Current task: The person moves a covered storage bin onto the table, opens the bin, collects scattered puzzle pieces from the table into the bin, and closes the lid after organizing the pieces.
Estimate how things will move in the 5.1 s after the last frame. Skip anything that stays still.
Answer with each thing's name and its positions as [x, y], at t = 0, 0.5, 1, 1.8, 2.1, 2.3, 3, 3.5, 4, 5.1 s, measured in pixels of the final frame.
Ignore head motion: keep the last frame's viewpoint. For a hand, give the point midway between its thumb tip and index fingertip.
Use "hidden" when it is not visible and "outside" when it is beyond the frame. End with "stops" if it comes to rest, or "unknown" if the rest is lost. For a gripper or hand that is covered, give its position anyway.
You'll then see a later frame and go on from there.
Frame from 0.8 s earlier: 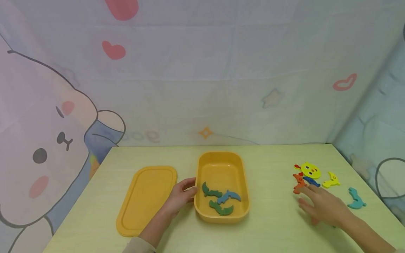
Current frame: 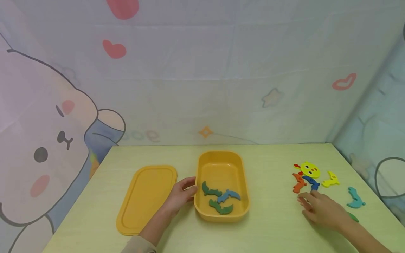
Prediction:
pink puzzle piece: hidden hidden hidden hidden hidden hidden [284, 175] [277, 169] [263, 168] [235, 167]
right hand: [293, 201] [291, 198] [290, 198] [290, 189] [287, 183] [285, 180] [275, 173] [268, 169] [257, 167] [232, 167]

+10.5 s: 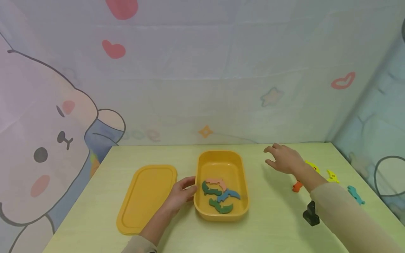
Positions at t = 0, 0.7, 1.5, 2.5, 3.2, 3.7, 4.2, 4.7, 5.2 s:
orange puzzle piece: [297, 186] [297, 186] [297, 181] [293, 182] [291, 181] [289, 180] [289, 179] [285, 173] [280, 166]
right hand: [260, 156] [274, 165] [287, 174] [282, 175] [282, 176] [280, 176] [279, 175] [278, 171] [272, 164]

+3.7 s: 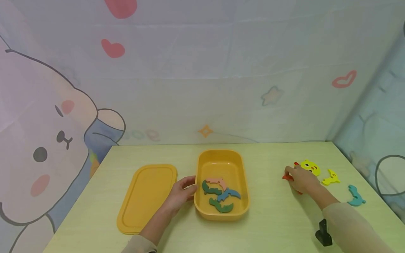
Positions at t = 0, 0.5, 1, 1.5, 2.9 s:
orange puzzle piece: [290, 179] [289, 178] [286, 172] [281, 165] [258, 156]
right hand: [280, 176] [280, 174] [278, 170] [272, 163] [251, 154]

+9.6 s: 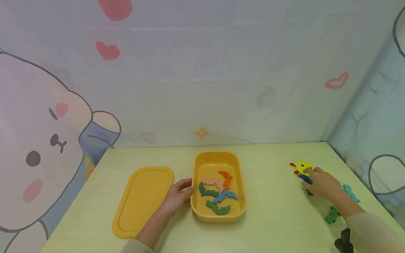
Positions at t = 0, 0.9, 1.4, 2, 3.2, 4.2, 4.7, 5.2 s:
dark blue puzzle piece: [307, 181] [304, 180] [304, 181] [301, 182] [290, 167] [274, 159] [260, 157] [246, 155]
right hand: [295, 175] [296, 176] [294, 178] [293, 179] [282, 164] [267, 158] [255, 156] [241, 155]

